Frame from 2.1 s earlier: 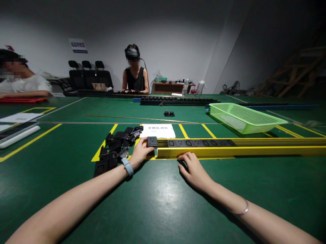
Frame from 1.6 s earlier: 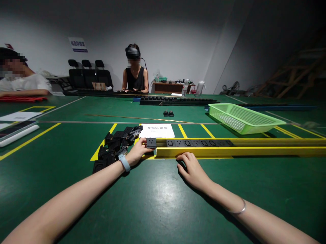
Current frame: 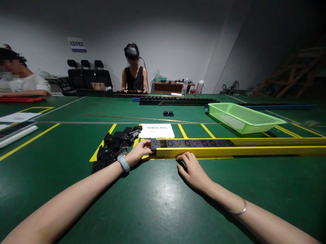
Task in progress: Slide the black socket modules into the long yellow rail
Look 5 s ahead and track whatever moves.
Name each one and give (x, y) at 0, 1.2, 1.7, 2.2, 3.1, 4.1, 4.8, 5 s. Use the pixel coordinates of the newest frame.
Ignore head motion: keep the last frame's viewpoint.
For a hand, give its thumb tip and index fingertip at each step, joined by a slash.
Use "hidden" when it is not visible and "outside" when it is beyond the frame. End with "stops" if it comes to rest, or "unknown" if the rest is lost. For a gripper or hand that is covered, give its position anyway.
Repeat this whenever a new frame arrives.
left hand: (156, 152)/(156, 144) (155, 151)/(150, 141) (155, 151)/(151, 141) (155, 153)/(152, 143) (152, 149)/(154, 146) (156, 152)/(157, 152) stops
right hand: (180, 165)/(177, 161) (180, 164)/(177, 161) (179, 165)/(177, 161) (179, 165)/(177, 161) (167, 157)/(163, 150) (155, 149)/(156, 148) (155, 148)/(157, 148) (155, 148)/(160, 149)

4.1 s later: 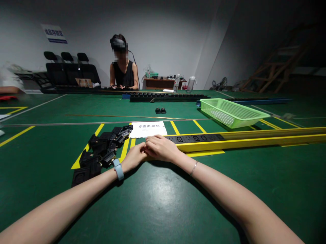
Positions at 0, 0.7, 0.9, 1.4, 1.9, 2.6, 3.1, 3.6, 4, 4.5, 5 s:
row of black socket modules: (192, 139) (193, 139) (194, 138) (201, 139) (201, 139) (206, 139) (215, 138) (223, 138) (230, 137) (236, 137) (241, 137)
right hand: (146, 150)/(147, 148) (146, 149)/(149, 149) (146, 149)/(151, 150) (153, 143)/(157, 150) (157, 144)/(159, 150) (160, 142)/(163, 150) (173, 143)/(175, 150) (183, 143)/(184, 149) (192, 143)/(190, 146) (200, 142)/(198, 145) (200, 139)/(199, 143)

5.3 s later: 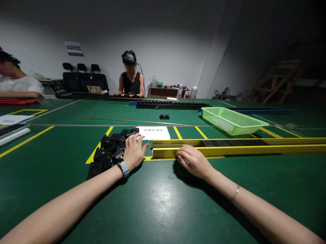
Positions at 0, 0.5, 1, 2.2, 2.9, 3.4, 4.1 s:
right hand: (180, 157)/(177, 156) (160, 177)/(157, 177) (160, 174)/(157, 176) stops

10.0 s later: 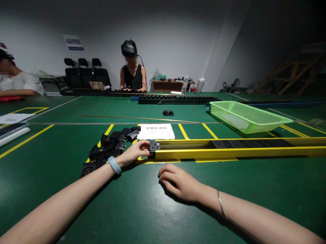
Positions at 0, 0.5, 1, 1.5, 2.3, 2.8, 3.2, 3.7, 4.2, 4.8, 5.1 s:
black socket module: (155, 146) (155, 146) (156, 146) (156, 146) (157, 146) (159, 145) (162, 145) (168, 145) (173, 146) (180, 147) (182, 147)
left hand: (152, 154)/(154, 146) (153, 153)/(154, 144) (154, 153)/(154, 146) (153, 153)/(154, 146) (154, 153)/(153, 146) (154, 153)/(156, 145) (155, 152)/(157, 145) (152, 156)/(160, 145) (162, 148)/(167, 149) (170, 148)/(173, 147) (175, 147)/(171, 147)

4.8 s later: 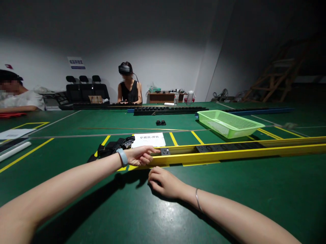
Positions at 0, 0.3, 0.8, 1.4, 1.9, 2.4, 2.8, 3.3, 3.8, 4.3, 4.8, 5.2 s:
black socket module: (165, 152) (166, 151) (170, 152) (182, 152) (187, 151) (192, 151) (196, 150) (194, 150) stops
black socket module: hidden hidden hidden hidden hidden hidden hidden hidden (134, 149) (140, 153) stops
left hand: (156, 153)/(159, 152) (160, 152)/(157, 152) (166, 152)/(161, 152) (179, 152)/(174, 151) (185, 151)/(178, 150) (190, 151)/(183, 149) (195, 153)/(191, 153) (134, 147)/(134, 140) (135, 153)/(138, 147) (140, 158)/(143, 149) (141, 157)/(139, 148) (141, 157)/(140, 147)

